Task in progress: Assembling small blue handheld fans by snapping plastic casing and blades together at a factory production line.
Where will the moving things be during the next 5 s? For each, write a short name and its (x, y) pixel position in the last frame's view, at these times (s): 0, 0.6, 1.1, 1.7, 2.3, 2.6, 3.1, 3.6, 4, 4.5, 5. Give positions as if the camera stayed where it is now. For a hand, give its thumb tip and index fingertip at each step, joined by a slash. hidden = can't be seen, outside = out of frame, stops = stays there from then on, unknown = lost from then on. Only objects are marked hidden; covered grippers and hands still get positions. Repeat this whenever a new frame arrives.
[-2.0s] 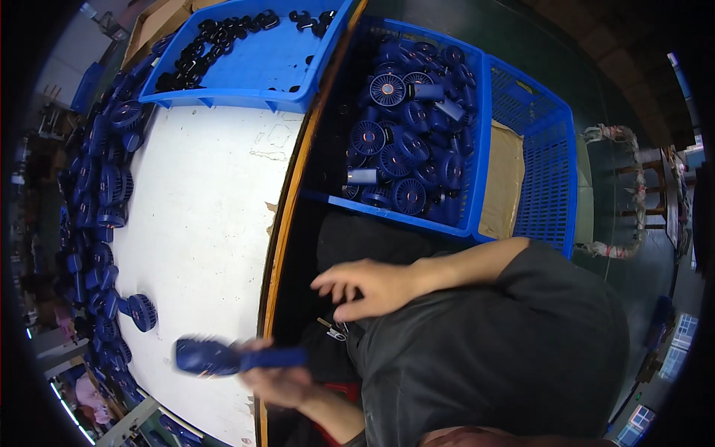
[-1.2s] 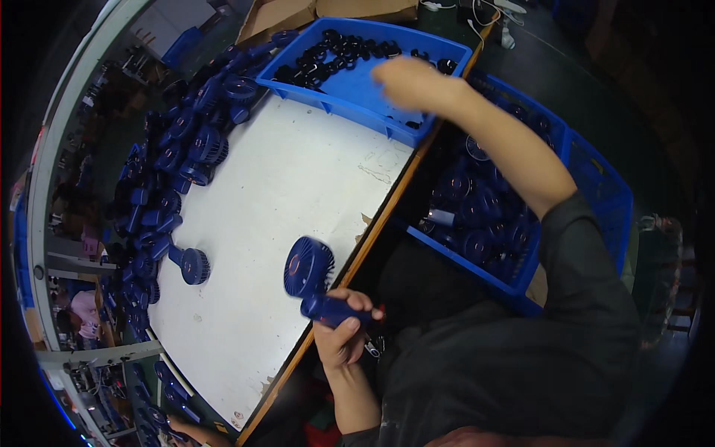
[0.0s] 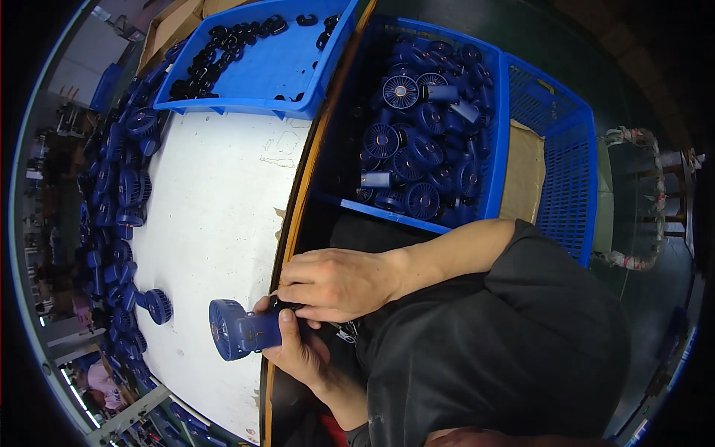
blue handheld fan: (246, 331) (257, 321) (289, 301) (357, 243) (467, 135) (467, 135) (467, 135) (467, 135) (467, 135) (467, 135) hidden
blue handheld fan: (154, 304) (154, 304) (154, 304) (154, 304) (154, 304) (154, 304) (152, 303) (145, 300) (270, 322) (290, 323) (245, 316)
left hand: (285, 312)/(265, 296) (293, 306)/(275, 292) (302, 333)/(318, 288) (410, 272)/(332, 225) (369, 300)/(348, 271) (246, 345)/(227, 329) (167, 298)/(152, 314) (157, 302)/(148, 322) (280, 364)/(243, 341) (262, 328)/(257, 301) (308, 330)/(286, 308)
right hand: (306, 317)/(290, 300) (313, 308)/(295, 287) (307, 315)/(289, 298) (374, 305)/(352, 265) (425, 199)/(419, 193) (409, 211)/(402, 205) (379, 269)/(372, 262) (343, 299)/(334, 291) (295, 273)/(278, 241) (337, 340)/(330, 319) (277, 71)/(274, 69)

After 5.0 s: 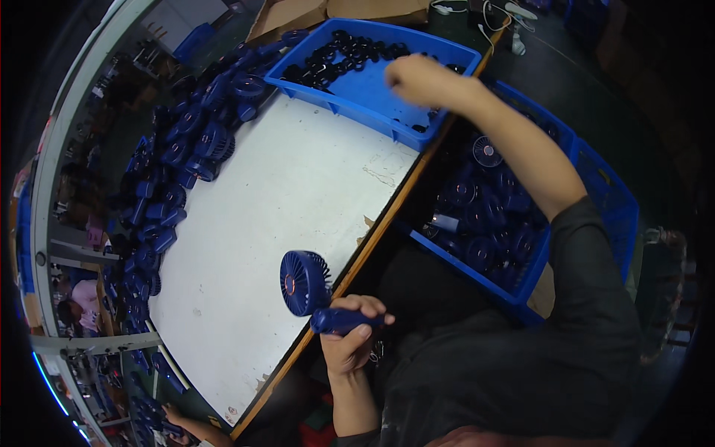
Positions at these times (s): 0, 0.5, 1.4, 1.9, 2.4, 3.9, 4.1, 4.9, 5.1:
blue handheld fan: (318, 299) (293, 307) (341, 302) (327, 297) (495, 133) hidden hidden hidden hidden
blue handheld fan: hidden hidden hidden (206, 264) (206, 264) (327, 289) (326, 282) (285, 311) (304, 292)
small black plastic clip: hidden hidden hidden hidden hidden hidden hidden (348, 275) (352, 297)
left hand: (368, 331)/(356, 305) (355, 328)/(345, 311) (368, 328)/(373, 302) (346, 305)/(367, 278) (231, 295)/(205, 290) (294, 291)/(342, 258) (367, 312)/(362, 279) (343, 288)/(327, 283) (357, 291)/(348, 284)
right hand: (403, 95)/(398, 92) (431, 64)/(426, 59) (354, 309)/(336, 296) (375, 325)/(349, 289) (505, 153)/(512, 139) (356, 326)/(356, 300) (389, 196)/(381, 189) (351, 292)/(336, 278) (365, 301)/(353, 287)

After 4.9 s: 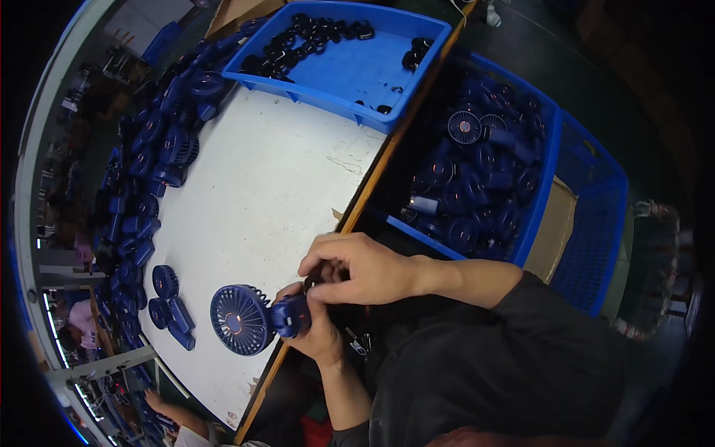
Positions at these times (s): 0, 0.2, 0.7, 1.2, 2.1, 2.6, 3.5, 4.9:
blue handheld fan: (259, 317) (276, 297) (294, 291) (433, 171) hidden hidden hidden hidden
blue handheld fan: (170, 292) (170, 292) (170, 292) (170, 292) (196, 318) (292, 286) (258, 303) (424, 188)
small black plastic clip: (316, 276) (323, 299) hidden hidden hidden hidden hidden hidden
left hand: (315, 289)/(298, 285) (328, 292)/(319, 284) (288, 303)/(319, 268) (224, 289)/(188, 282) (208, 324)/(200, 307) (273, 293)/(311, 263) (319, 288)/(302, 277) (195, 293)/(167, 304)
right hand: (322, 293)/(305, 280) (337, 302)/(323, 289) (334, 316)/(298, 298) (456, 201)/(449, 178) (405, 227)/(396, 207) (334, 325)/(334, 297) (332, 227)/(314, 220) (438, 218)/(440, 194)

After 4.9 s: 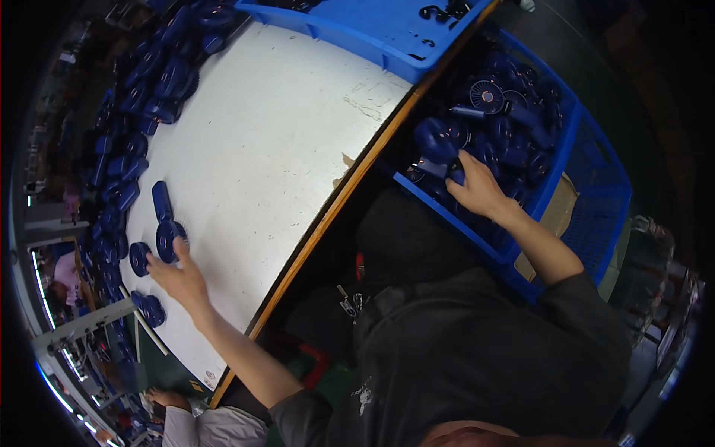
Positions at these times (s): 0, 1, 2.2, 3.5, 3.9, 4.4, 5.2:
blue handheld fan: (169, 228) (231, 262) (269, 241) (418, 175) (548, 114) hidden hidden
blue handheld fan: (143, 259) (143, 259) (143, 259) (143, 259) (143, 259) (150, 264) (273, 239)
left hand: (180, 239)/(149, 252) (196, 288)/(176, 261) (321, 243)/(307, 225) (347, 259)/(269, 208) (158, 267)/(145, 281) (154, 257)/(141, 273) (276, 258)/(319, 204)
right hand: (450, 183)/(455, 159) (347, 239)/(342, 169) (331, 183)/(318, 175) (433, 218)/(427, 188) (547, 115)/(559, 109) (420, 191)/(412, 175) (326, 270)/(331, 245)

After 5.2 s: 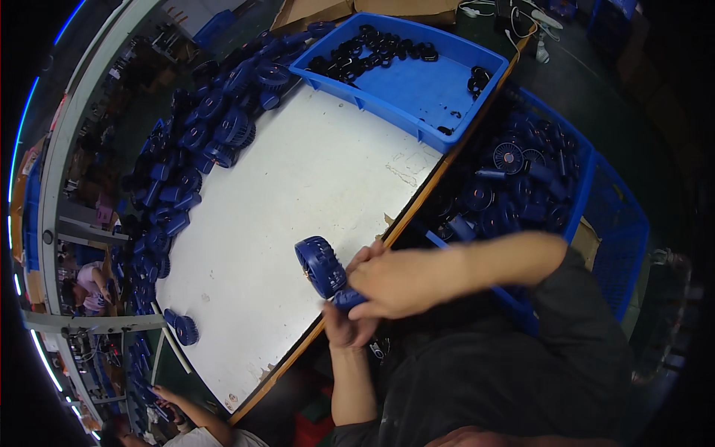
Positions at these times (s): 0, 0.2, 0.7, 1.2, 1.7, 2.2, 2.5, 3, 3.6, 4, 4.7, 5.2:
blue handheld fan: (328, 277) (326, 287) (328, 285) (351, 278) (334, 280) (526, 139) (533, 127) hidden hidden hidden hidden hidden
blue handheld fan: (182, 327) (182, 327) (182, 327) (182, 327) (182, 327) (182, 327) (183, 301) (186, 295) (190, 322) (298, 355) (319, 321) (294, 306)
small black plastic clip: hidden hidden (361, 195) (344, 289) hidden hidden hidden hidden hidden hidden hidden hidden
left hand: (324, 295)/(362, 255) (337, 321)/(358, 271) (336, 319)/(338, 265) (367, 308)/(358, 281) (329, 295)/(352, 268) (211, 294)/(187, 298) (206, 277)/(188, 283) (198, 288)/(177, 288) (208, 312)/(186, 317) (267, 356)/(296, 311) (296, 311)/(337, 279) (340, 336)/(319, 304)
right hand: (365, 309)/(370, 290) (426, 94)/(428, 89) (375, 203)/(349, 180) (363, 300)/(349, 285) (367, 315)/(339, 285) (530, 169)/(537, 151) (547, 131)/(554, 122) (473, 243)/(467, 232) (405, 294)/(393, 285) (353, 303)/(322, 283) (360, 348)/(360, 324) (439, 70)/(435, 65)

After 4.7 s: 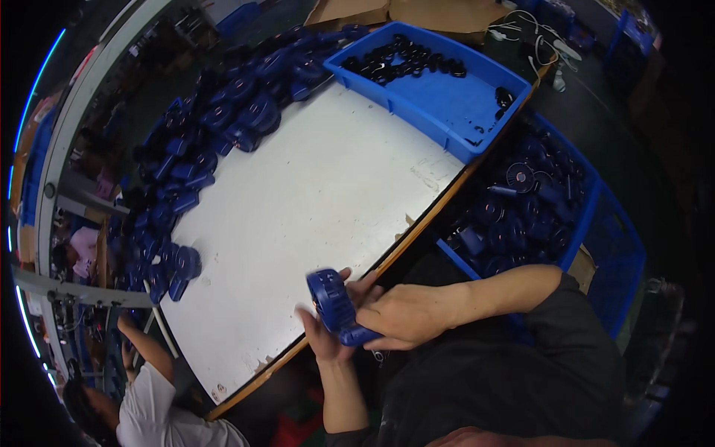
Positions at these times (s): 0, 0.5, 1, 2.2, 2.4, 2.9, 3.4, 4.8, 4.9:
blue handheld fan: (338, 311) (321, 288) (395, 270) (512, 261) (497, 264) (543, 147) hidden hidden hidden
blue handheld fan: (184, 269) (184, 269) (184, 269) (184, 269) (184, 269) (184, 269) (184, 269) (334, 291) (321, 277)
left hand: (311, 301)/(354, 274) (354, 330)/(336, 295) (361, 305)/(349, 287) (359, 296)/(383, 273) (430, 306)/(411, 269) (422, 306)/(395, 272) (255, 303)/(242, 288) (293, 286)/(328, 264) (310, 295)/(354, 256)
right hand: (372, 344)/(373, 321) (464, 87)/(461, 82) (449, 84)/(443, 78) (394, 326)/(386, 293) (421, 320)/(424, 277) (539, 162)/(550, 149) (490, 208)/(488, 198) (353, 329)/(353, 307) (355, 317)/(363, 295)

